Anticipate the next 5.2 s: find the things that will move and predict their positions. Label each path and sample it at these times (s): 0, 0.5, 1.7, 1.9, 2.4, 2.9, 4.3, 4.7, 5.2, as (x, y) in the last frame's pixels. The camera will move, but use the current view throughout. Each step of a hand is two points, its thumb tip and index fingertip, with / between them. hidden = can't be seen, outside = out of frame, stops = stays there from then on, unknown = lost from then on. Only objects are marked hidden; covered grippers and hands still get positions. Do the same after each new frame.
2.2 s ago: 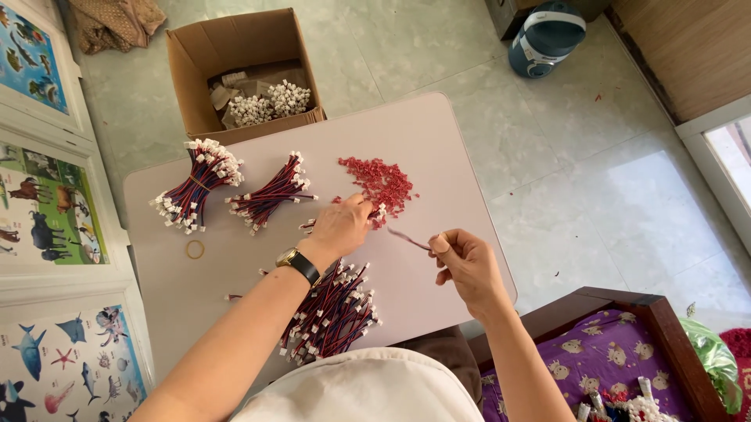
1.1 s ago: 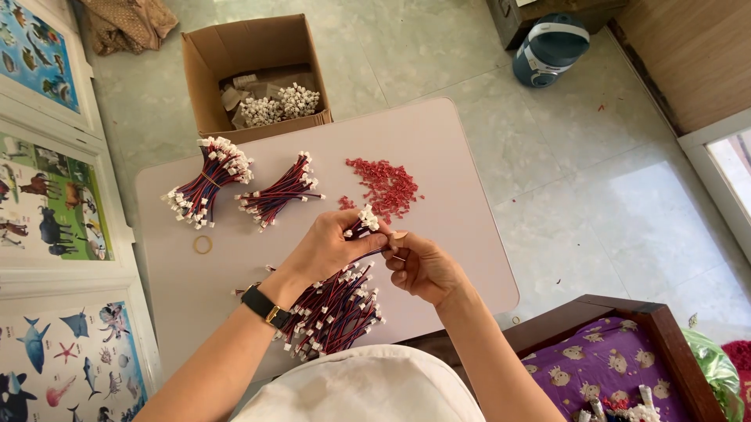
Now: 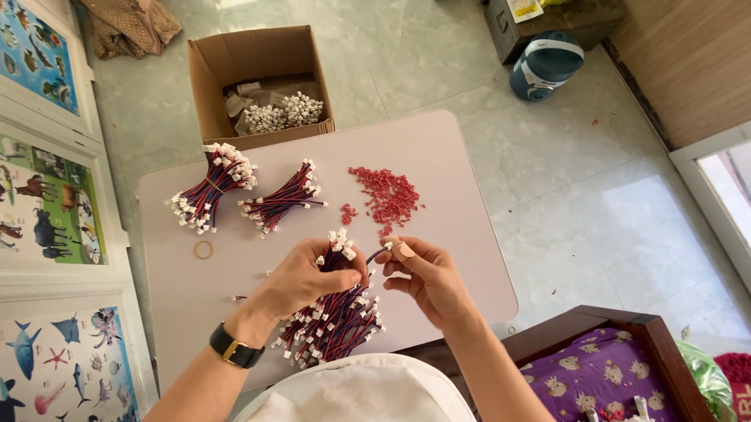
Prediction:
bunch of red and blue wires with white connectors: (334, 258) (342, 253) (346, 247) (348, 246) (349, 234) (312, 224) (354, 198) (366, 201) (345, 206)
left hand: (362, 281)/(363, 277) (366, 263)/(355, 268) (372, 249)/(368, 259) (376, 255)/(367, 265) (374, 254)/(358, 254) (334, 228)/(327, 234) (361, 208)/(353, 206) (372, 213)/(366, 208) (368, 226)/(374, 221)
right hand: (399, 245)/(387, 242) (383, 255)/(381, 252) (380, 248)/(375, 250) (381, 252)/(379, 253) (369, 247)/(367, 245) (358, 262)/(353, 260) (393, 257)/(399, 257) (393, 250)/(394, 251) (391, 241)/(386, 239)

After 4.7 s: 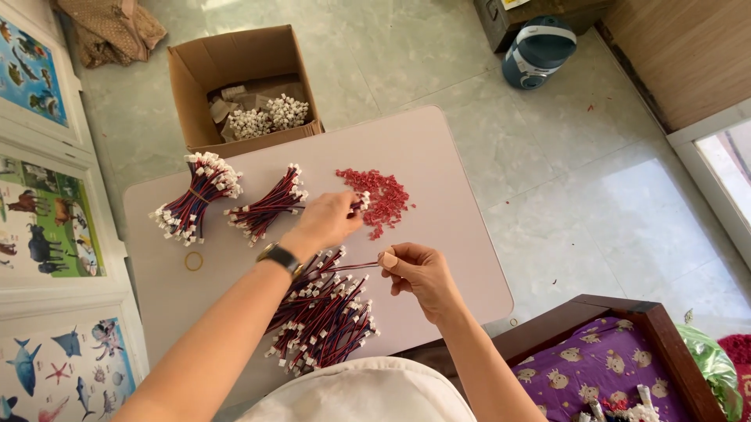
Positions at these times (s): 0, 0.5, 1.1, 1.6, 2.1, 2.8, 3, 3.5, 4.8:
bunch of red and blue wires with white connectors: (354, 205) (328, 216) (333, 238) (330, 247) (327, 248) (334, 244) (305, 233) (346, 204) (418, 250)
single red and blue connector wire: (354, 266) (357, 247) (355, 254) (351, 253) (357, 257) hidden hidden hidden hidden
single red and blue connector wire: hidden hidden hidden hidden hidden hidden hidden (355, 297) (392, 303)
left hand: (361, 218)/(355, 213) (352, 234)/(359, 230) (357, 252)/(349, 256) (359, 258)/(343, 270) (366, 265)/(340, 281) (359, 258)/(347, 257) (314, 242)/(316, 243) (352, 218)/(349, 212) (411, 253)/(413, 250)
right hand: (381, 257)/(382, 257) (379, 248)/(374, 245) (366, 249)/(370, 239) (365, 251)/(359, 256) (370, 253)/(365, 262) (363, 248)/(359, 255) (370, 280)/(361, 270) (374, 287)/(373, 290) (421, 287)/(415, 288)

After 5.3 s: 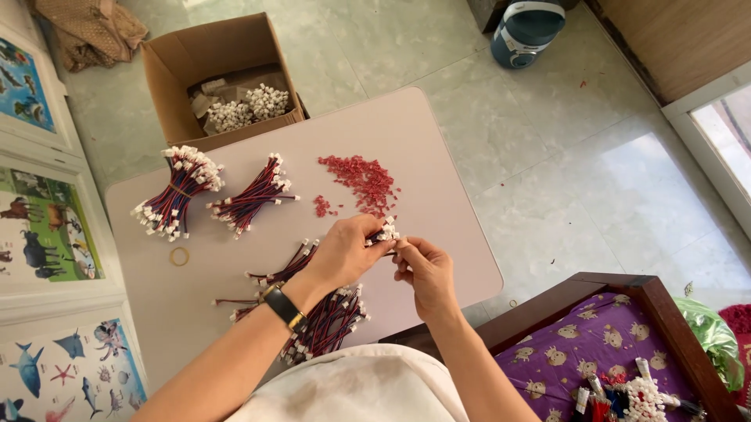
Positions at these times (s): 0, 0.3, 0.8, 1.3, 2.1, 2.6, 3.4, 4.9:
bunch of red and blue wires with white connectors: (378, 234) (360, 231) (349, 243) (319, 226) (363, 209) (312, 208) (307, 229) (313, 203)
single red and blue connector wire: (387, 252) (380, 245) (370, 247) (336, 233) hidden hidden hidden hidden
single red and blue connector wire: hidden hidden hidden hidden hidden (319, 245) (332, 233) hidden
left hand: (390, 245)/(379, 241) (376, 247)/(363, 249) (364, 254)/(345, 259) (342, 241)/(324, 248) (361, 217)/(353, 214) (333, 225)/(332, 224) (334, 238)/(317, 248) (327, 216)/(320, 221)
right hand: (398, 242)/(395, 247) (385, 243)/(387, 239) (375, 244)/(371, 249) (348, 236)/(346, 239) (318, 278)/(320, 278) (339, 240)/(334, 237) (340, 231)/(339, 234) (340, 268)/(336, 265)

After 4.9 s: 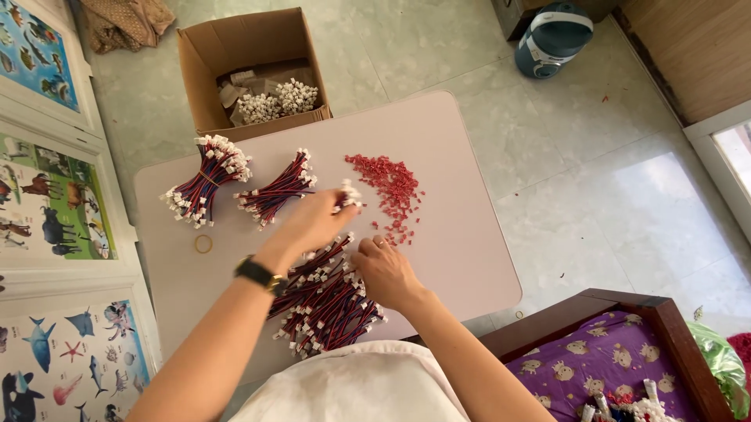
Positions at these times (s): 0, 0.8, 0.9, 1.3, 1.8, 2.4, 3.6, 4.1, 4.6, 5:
bunch of red and blue wires with white connectors: (340, 202) (370, 208) (370, 205) (374, 213) (370, 222) (362, 231) (357, 238) (339, 227) (364, 195) (339, 200)
single red and blue connector wire: hidden (357, 269) (359, 268) (364, 257) (385, 234) (380, 236) (375, 240) hidden hidden hidden
left hand: (354, 216)/(345, 221) (371, 218)/(367, 211) (368, 215)/(362, 211) (378, 228)/(372, 230) (385, 229)/(371, 229) (379, 237)/(367, 239) (374, 245)/(363, 249) (352, 235)/(344, 246) (365, 207)/(362, 198) (356, 217)/(350, 212)
right hand: (360, 269)/(355, 265) (371, 256)/(367, 254) (373, 255)/(370, 253) (388, 237)/(381, 240) (392, 231)/(387, 234) (384, 234)/(380, 233) (379, 237)/(374, 239) (365, 250)/(364, 250) (349, 278)/(345, 268) (360, 255)/(354, 252)

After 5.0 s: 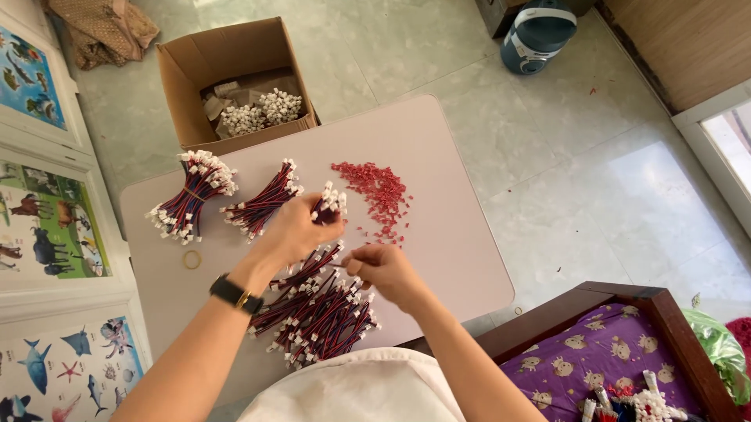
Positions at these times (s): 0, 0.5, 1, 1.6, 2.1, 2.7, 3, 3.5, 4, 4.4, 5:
bunch of red and blue wires with white connectors: (326, 211) (324, 248) (322, 253) (299, 231) (361, 215) (336, 238) (335, 245) (336, 253) (333, 247) stops
single red and blue connector wire: (333, 265) (348, 258) (347, 257) hidden hidden hidden hidden hidden hidden hidden hidden
single red and blue connector wire: hidden hidden hidden hidden hidden (341, 264) (355, 256) (356, 261) (354, 255) (349, 251) hidden
left hand: (343, 227)/(338, 222) (350, 264)/(326, 273) (341, 266)/(323, 281) (313, 237)/(313, 255) (356, 229)/(354, 221) (358, 255)/(345, 253) (358, 258)/(350, 259) (354, 266)/(348, 261) (357, 259)/(345, 264) (349, 261)/(341, 256) (336, 261)/(331, 257)
right hand: (350, 265)/(345, 261) (355, 254)/(358, 239) (356, 254)/(351, 258) (345, 269)/(345, 267) (340, 273)/(342, 264) (365, 248)/(362, 248) (358, 260)/(357, 256) (362, 259)/(360, 262) (364, 251)/(361, 254) (355, 249)/(354, 255) (351, 265)/(354, 262)

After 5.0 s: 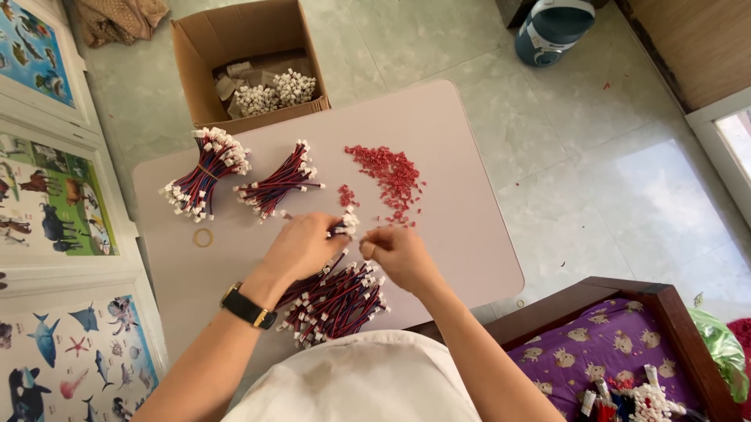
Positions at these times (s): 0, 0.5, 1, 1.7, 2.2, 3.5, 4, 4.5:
bunch of red and blue wires with white connectors: (339, 227) (369, 200) (372, 211) (348, 234) (341, 237) (335, 224) (383, 216) (368, 219)
single red and blue connector wire: hidden (346, 270) (365, 253) (363, 250) (363, 248) hidden hidden hidden
single red and blue connector wire: hidden hidden hidden hidden hidden hidden (377, 278) (370, 245)
left hand: (348, 243)/(342, 239) (377, 215)/(370, 209) (382, 227)/(368, 226) (365, 249)/(356, 242) (357, 251)/(353, 247) (348, 236)/(342, 235) (379, 229)/(376, 224) (380, 235)/(375, 232)
right hand: (361, 248)/(363, 246) (363, 270)/(362, 260) (385, 233)/(381, 236) (370, 240)/(365, 247) (371, 244)/(370, 239) (372, 258)/(370, 254) (392, 269)/(386, 267) (383, 237)/(379, 237)

